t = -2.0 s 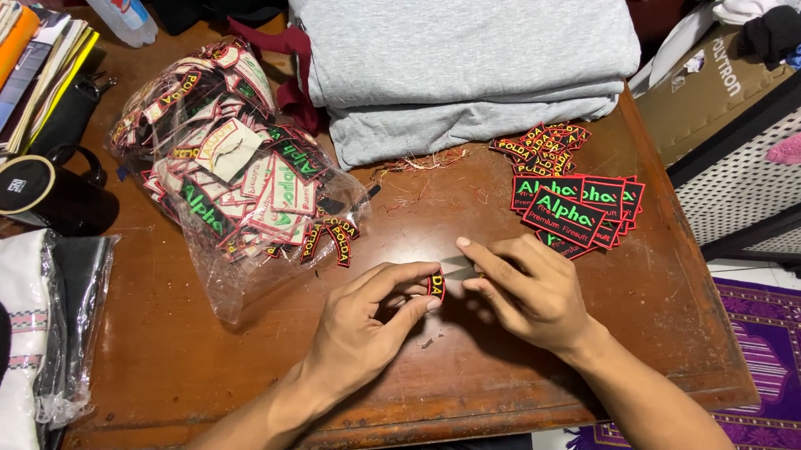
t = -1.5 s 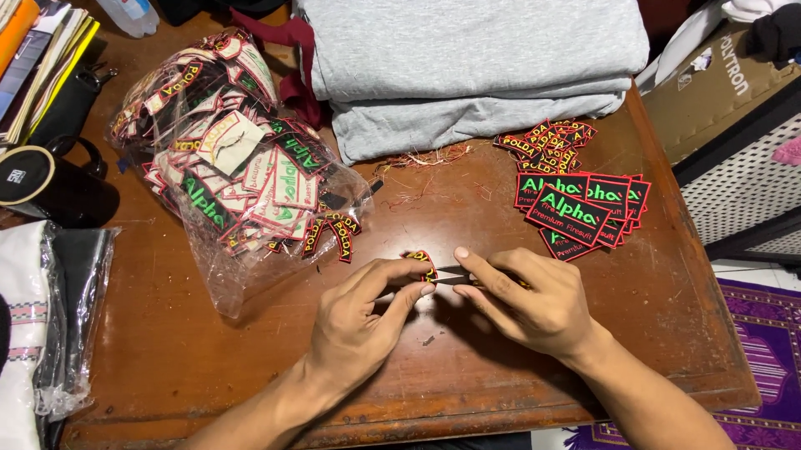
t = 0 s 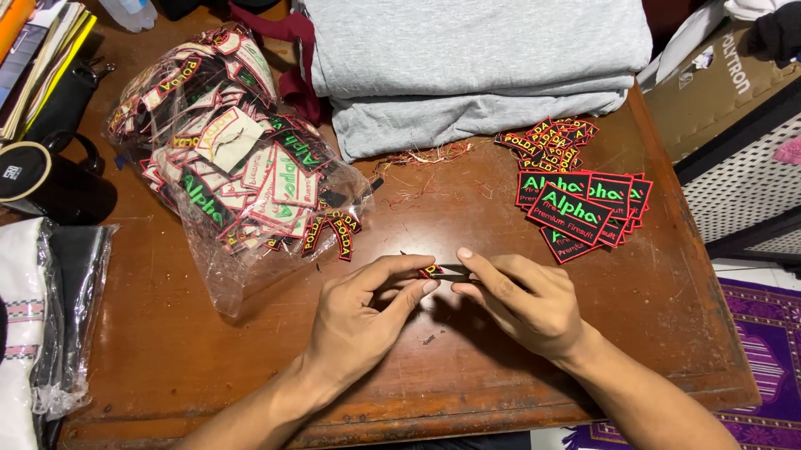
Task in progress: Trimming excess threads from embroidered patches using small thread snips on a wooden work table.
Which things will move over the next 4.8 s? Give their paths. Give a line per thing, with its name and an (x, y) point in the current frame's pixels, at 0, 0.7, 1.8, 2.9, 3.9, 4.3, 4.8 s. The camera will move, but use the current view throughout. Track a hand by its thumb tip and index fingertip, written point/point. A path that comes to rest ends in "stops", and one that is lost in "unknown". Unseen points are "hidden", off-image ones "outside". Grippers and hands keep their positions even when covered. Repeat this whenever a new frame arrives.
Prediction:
curved POLDA embroidered patch: (424, 266) (425, 262) (430, 272) (435, 276) (437, 279) (416, 251) (407, 246)
left hand: (429, 288)/(431, 265) (430, 289)/(431, 268) (430, 290)/(429, 268) (432, 297)/(434, 272) (433, 295)/(435, 271) (423, 283)/(391, 206) (423, 273)/(394, 205)
right hand: (460, 286)/(469, 255) (465, 284)/(469, 252) (458, 286)/(462, 261) (467, 295)/(463, 264) (470, 288)/(462, 260) (462, 273)/(457, 238) (437, 289)/(428, 266)

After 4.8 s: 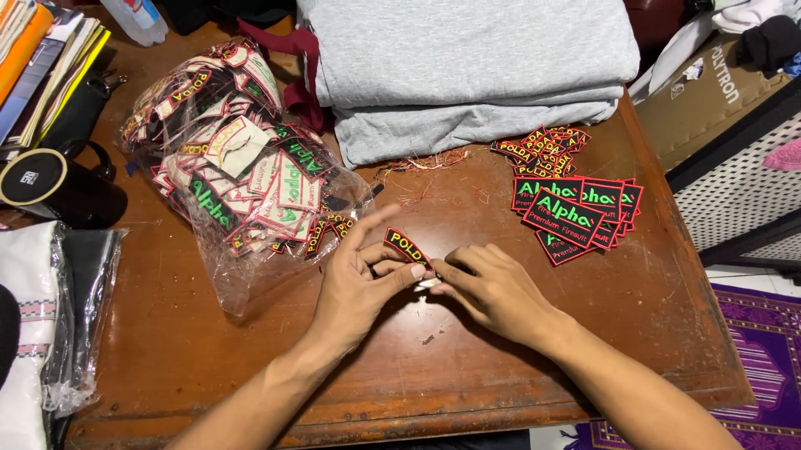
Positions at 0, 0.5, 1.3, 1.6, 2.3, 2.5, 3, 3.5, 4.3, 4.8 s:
yellow-handled thread snips: (461, 266) (478, 259) (475, 277) (488, 260) (490, 251) (492, 249) (494, 250) (485, 251) (489, 257) (485, 282)
curved POLDA embroidered patch: (407, 246) (409, 246) (438, 285) (438, 270) (433, 266) (434, 262) (432, 256) (435, 258) (432, 260) (427, 273)
left hand: (423, 272)/(395, 207) (417, 267)/(402, 232) (435, 277)/(433, 279) (424, 274)/(426, 245) (424, 269)/(415, 243) (417, 264)/(411, 240) (410, 260)/(402, 238) (415, 261)/(407, 242) (415, 261)/(408, 245) (416, 280)/(416, 248)
right hand: (436, 288)/(427, 266) (460, 256)/(454, 254) (450, 288)/(440, 284) (448, 277)/(454, 248) (456, 269)/(451, 263) (468, 259)/(454, 255) (459, 254)/(451, 258) (447, 268)/(452, 261) (452, 264)/(447, 256) (443, 279)/(440, 281)

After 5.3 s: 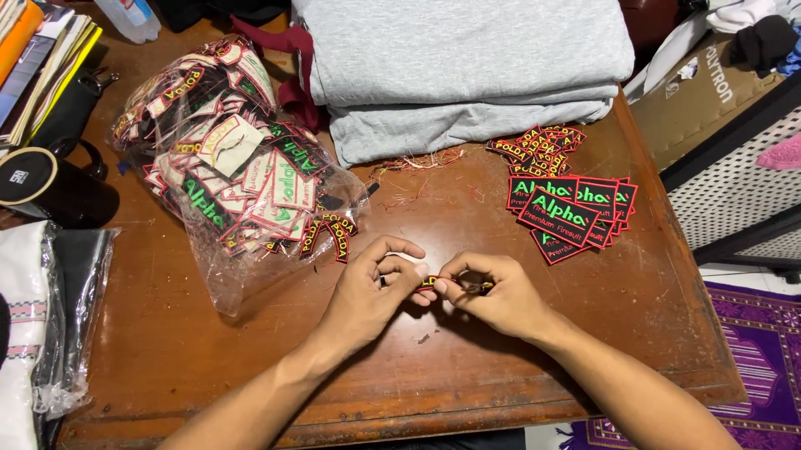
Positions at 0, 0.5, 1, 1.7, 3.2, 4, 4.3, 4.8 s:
yellow-handled thread snips: (479, 285) (485, 288) (511, 263) (483, 280) (523, 238) (481, 258) (478, 262) (476, 265)
curved POLDA embroidered patch: (428, 283) (425, 283) (448, 253) (426, 299) (412, 259) (414, 273) stops
left hand: (420, 275)/(423, 254) (406, 269)/(428, 265) (413, 269)/(425, 275) (432, 292)/(433, 298) (408, 258)/(416, 273) (421, 272)/(426, 277) (418, 275)/(427, 282) (422, 278)/(424, 295)
right hand: (439, 285)/(437, 288) (443, 285)/(443, 288) (470, 256)/(465, 256) (442, 281)/(440, 284) (488, 223)/(483, 215) (466, 274)/(462, 253) (469, 280)/(459, 258) (466, 277)/(459, 259)

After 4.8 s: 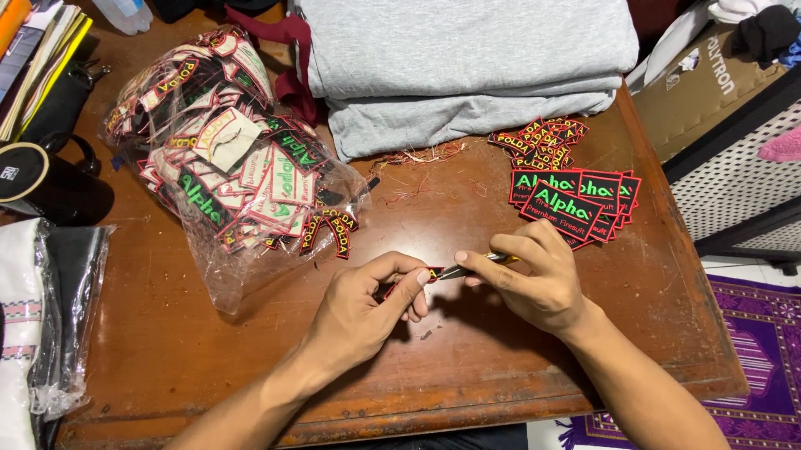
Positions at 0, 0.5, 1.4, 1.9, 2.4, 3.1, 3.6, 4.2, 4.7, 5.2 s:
yellow-handled thread snips: (481, 262) (481, 265) (479, 269) (482, 259) (474, 270) (478, 261) (476, 265) (467, 282) (463, 285) (460, 289)
curved POLDA embroidered patch: (419, 276) (426, 278) (430, 283) (423, 275) (428, 283) (424, 274) (425, 279) (434, 297) stops
left hand: (426, 277)/(428, 293) (428, 277)/(432, 294) (431, 281)/(434, 298) (425, 276)/(429, 291) (431, 282)/(433, 299) (422, 273)/(433, 278) (424, 279)/(433, 287) (435, 293)/(435, 312) stops
right hand: (471, 275)/(463, 257) (472, 276)/(463, 259) (482, 273)/(462, 263) (474, 273)/(463, 253) (480, 272)/(457, 265) (466, 275)/(460, 259) (475, 280)/(467, 261) (469, 287)/(458, 271) (476, 288)/(459, 269) (473, 297)/(454, 274)

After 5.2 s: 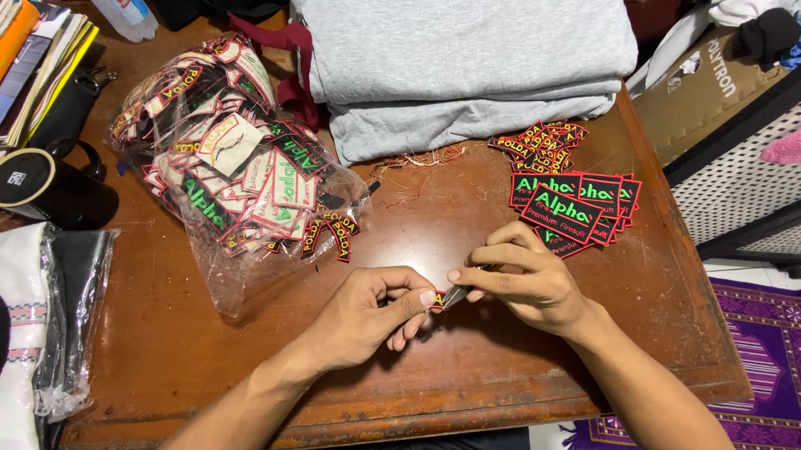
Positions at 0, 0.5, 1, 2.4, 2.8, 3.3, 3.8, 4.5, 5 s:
yellow-handled thread snips: (459, 291) (459, 292) (462, 291) (460, 293) (460, 292) (478, 260) (473, 262) (470, 265) (458, 264)
curved POLDA embroidered patch: (433, 300) (434, 301) (435, 304) (435, 303) (434, 301) (419, 270) (424, 275) stops
left hand: (435, 295)/(434, 314) (436, 297)/(435, 318) (437, 298)/(436, 319) (436, 298)/(437, 318) (435, 298)/(436, 317) (418, 270)/(427, 283) (423, 275)/(433, 284) stops
right hand: (473, 300)/(454, 277) (469, 300)/(453, 279) (473, 302)/(455, 279) (470, 301)/(454, 280) (471, 297)/(454, 282) (472, 274)/(462, 250) (478, 270)/(459, 253) (473, 279)/(459, 256) (470, 268)/(457, 252)

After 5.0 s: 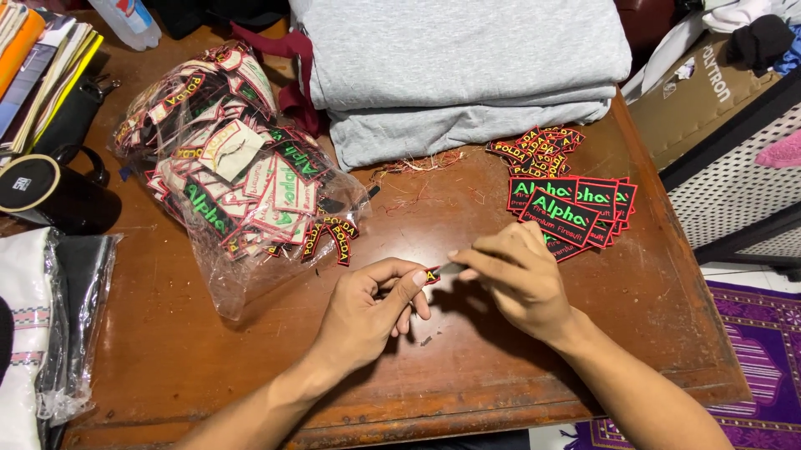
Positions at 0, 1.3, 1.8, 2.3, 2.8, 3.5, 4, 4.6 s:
yellow-handled thread snips: (456, 266) (502, 255) (488, 272) (480, 274) (490, 260) (586, 167) (509, 233) (478, 258)
curved POLDA embroidered patch: (424, 276) (426, 267) (433, 264) (434, 269) (436, 259) (567, 149) (545, 142) (545, 142)
left hand: (423, 276)/(432, 287) (414, 265)/(421, 275) (410, 261)/(419, 267) (425, 269)/(426, 275) (414, 265)/(426, 259) (414, 265)/(425, 260) (331, 236)/(336, 233) (340, 244)/(337, 236)
right hand: (468, 270)/(455, 254) (468, 249)/(455, 242) (451, 267)/(440, 274) (442, 270)/(430, 269) (447, 260)/(442, 258) (562, 158)/(569, 146) (489, 222)/(482, 212) (465, 256)/(460, 248)

